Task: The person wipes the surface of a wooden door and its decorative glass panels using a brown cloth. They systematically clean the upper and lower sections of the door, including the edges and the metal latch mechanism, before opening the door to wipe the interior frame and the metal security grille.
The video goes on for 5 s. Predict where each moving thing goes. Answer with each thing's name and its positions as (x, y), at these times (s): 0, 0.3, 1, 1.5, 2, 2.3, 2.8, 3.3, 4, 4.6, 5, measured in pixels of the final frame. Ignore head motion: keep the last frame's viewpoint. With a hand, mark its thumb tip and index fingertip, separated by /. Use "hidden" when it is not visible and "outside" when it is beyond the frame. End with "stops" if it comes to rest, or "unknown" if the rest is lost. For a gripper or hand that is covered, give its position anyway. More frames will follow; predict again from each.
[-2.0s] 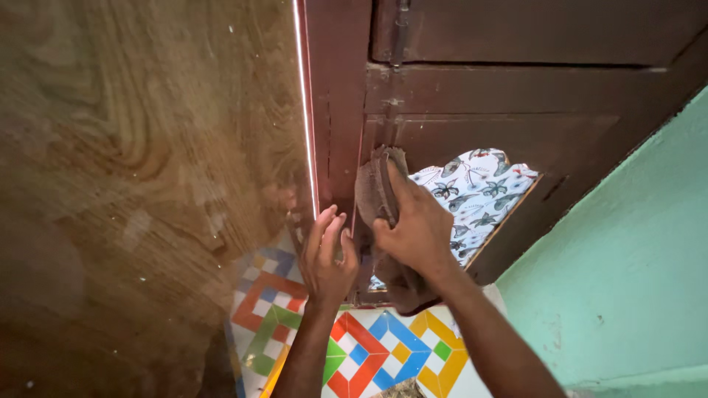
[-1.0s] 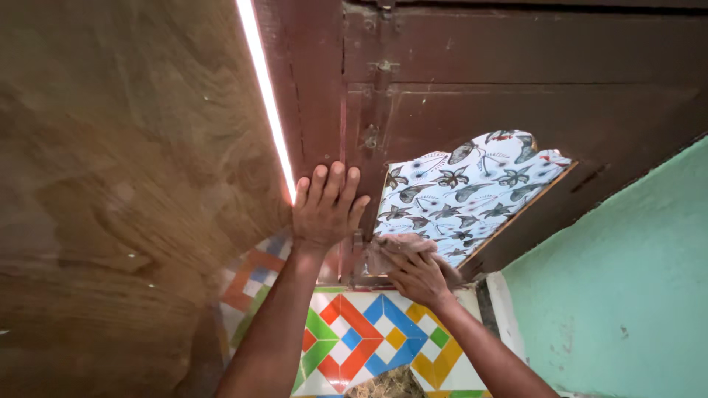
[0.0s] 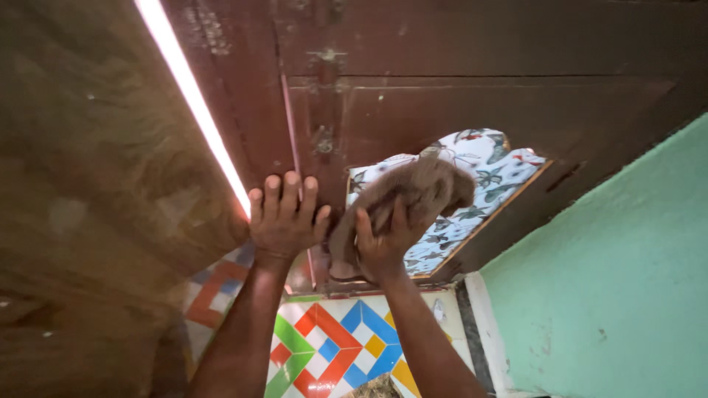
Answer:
brown cloth: (404, 205) (426, 220) (397, 211) (343, 268) (338, 266) (356, 283) (404, 214) (438, 263) (537, 206) (418, 275) (370, 277)
left hand: (325, 206)/(309, 176) (325, 206)/(308, 177) (329, 208)/(303, 180) (331, 205)/(302, 180) (333, 207)/(308, 180) (340, 207)/(314, 181) (349, 209)/(322, 181) (375, 240)/(376, 222) (370, 239)/(372, 217) (372, 230)/(377, 213) (371, 227)/(377, 211)
right hand: (363, 216)/(400, 197) (419, 216)/(461, 210) (353, 224)/(373, 200) (337, 263)/(355, 257) (359, 256)/(340, 227) (389, 264)/(390, 252) (358, 225)/(384, 209) (435, 257)/(460, 256) (519, 210)/(557, 204) (442, 261)/(460, 268) (370, 270)/(383, 273)

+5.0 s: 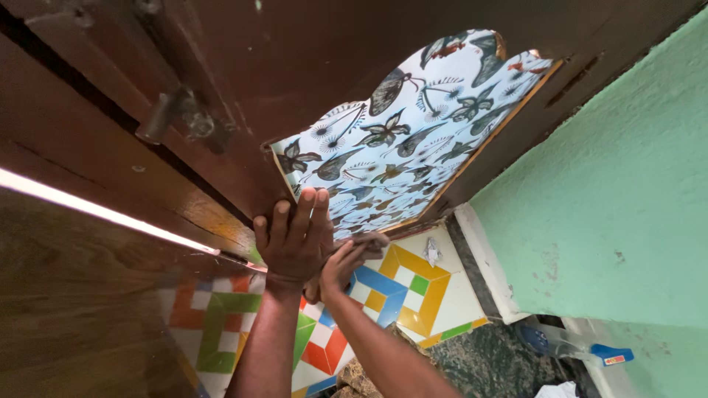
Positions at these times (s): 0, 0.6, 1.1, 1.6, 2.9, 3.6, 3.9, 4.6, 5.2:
brown cloth: (352, 252) (384, 231) (547, 57) (362, 211) (418, 87) outside outside outside outside
left hand: (322, 210)/(323, 190) (318, 217)/(317, 193) (312, 224)/(310, 202) (292, 241)/(285, 229) (170, 242)/(44, 218) (128, 130)/(13, 63) (132, 127)/(66, 52) (125, 112)/(45, 26) (126, 111)/(53, 30)
right hand: (349, 245)/(365, 243) (428, 208)/(439, 206) (523, 55)/(595, 16) (318, 234)/(320, 199) (349, 64)/outside unknown

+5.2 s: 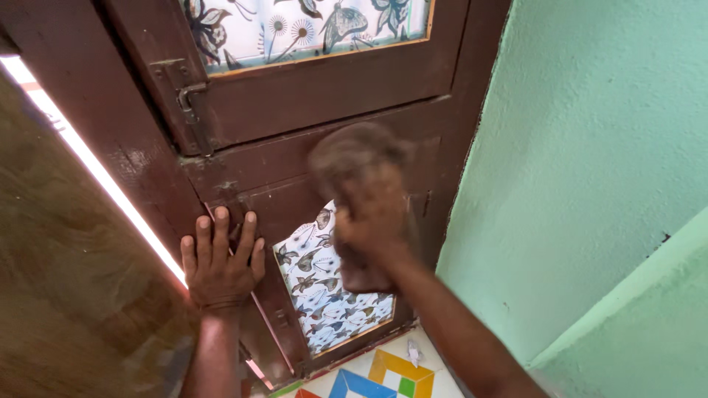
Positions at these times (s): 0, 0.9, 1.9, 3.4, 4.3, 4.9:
brown cloth: (365, 199) (458, 160) (355, 224) (355, 306) outside outside
left hand: (260, 238)/(251, 212) (258, 242)/(248, 216) (261, 244)/(254, 218) (272, 244)/(267, 218) outside/(162, 357) outside/(181, 367)
right hand: (343, 211)/(341, 170) (443, 136)/(461, 98) (331, 210)/(356, 185) (364, 286)/(390, 279) (198, 378)/(189, 368) (143, 296)/(175, 296)

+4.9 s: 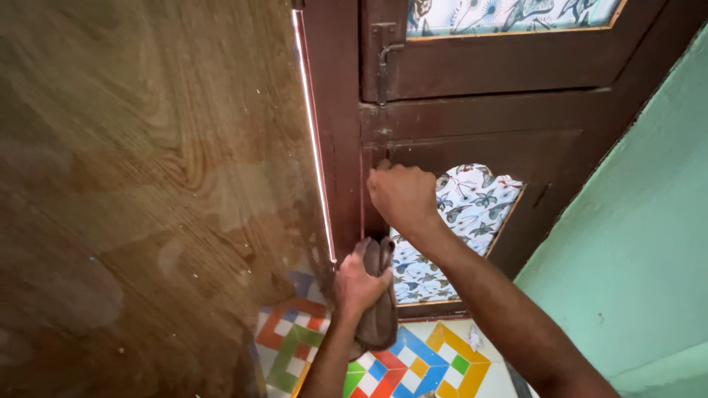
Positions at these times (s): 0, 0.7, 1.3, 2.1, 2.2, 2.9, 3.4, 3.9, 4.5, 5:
brown cloth: (374, 293) (386, 293) (383, 290) (379, 287) (373, 282) (353, 254) (349, 253) (359, 258) (342, 246) (350, 239)
small brown wooden shutter with arched patterned glass: (448, 227) (448, 227) (448, 227) (448, 227) (448, 227) (448, 227) (448, 227) (448, 227) (450, 213) (477, 221)
left hand: (389, 269)/(365, 234) (399, 272)/(379, 245) (392, 267)/(377, 243) (389, 272)/(379, 244) (381, 267)/(371, 244) (378, 249)/(360, 227) (375, 250)/(356, 228) (366, 247)/(350, 222) (351, 227)/(351, 211) (367, 211)/(364, 198)
right hand: (373, 171)/(388, 175) (381, 167)/(387, 168) (378, 172)/(387, 173) (398, 186)/(410, 199) (409, 216)/(417, 227) (372, 291)/(364, 298) (365, 279)/(352, 277) (396, 249)/(394, 245) (384, 247)/(377, 262) (408, 266)/(400, 284)

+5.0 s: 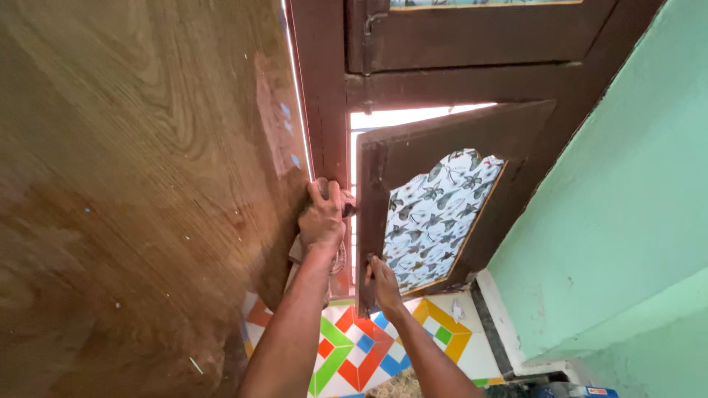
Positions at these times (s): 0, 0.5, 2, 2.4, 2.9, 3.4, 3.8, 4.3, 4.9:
brown cloth: (321, 230) (327, 224) (642, 194) (637, 190) (631, 192) (565, 135) (552, 140) (625, 203) (624, 207)
small brown wooden shutter with arched patterned glass: (437, 216) (473, 247) (555, 245) (551, 253) (544, 249) (551, 247) (551, 255) (540, 242) (536, 244)
left hand: (336, 203)/(333, 190) (346, 198)/(340, 190) outside/(703, 195) outside/(706, 180) outside (603, 135)/(608, 115) (615, 146)/(607, 126) (664, 226)/(680, 204) (686, 219)/(643, 161)
right hand: (376, 257)/(370, 275) (439, 325)/(436, 336) (707, 239)/outside outside outside outside outside outside outside

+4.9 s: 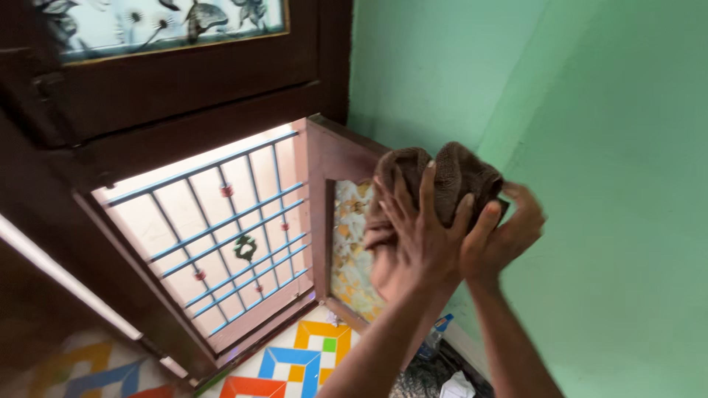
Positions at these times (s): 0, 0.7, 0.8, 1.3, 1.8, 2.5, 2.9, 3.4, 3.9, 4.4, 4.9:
brown cloth: (426, 205) (363, 194) (379, 207) (395, 221) (370, 230) (381, 227) (380, 226) (385, 225) (334, 191) (426, 244) (374, 241)
left hand: (470, 198)/(421, 158) (376, 169)/(341, 152) (395, 185)/(369, 160) (339, 201)/(331, 186) (111, 149)/outside (34, 108)/(3, 93) (23, 97)/(22, 86) (51, 107)/(28, 94) (290, 216)/(281, 211) (291, 250)/(283, 245) (348, 287)/(344, 275)
right hand: (487, 197)/(503, 184) (442, 195)/(451, 193) (414, 222)/(428, 205) (377, 214)/(389, 182) (358, 206)/(366, 172) (361, 203)/(373, 167) (360, 205)/(372, 165) (367, 192)/(383, 152) (315, 162)/(323, 125) (411, 231)/(415, 186) (355, 244)/(363, 204)

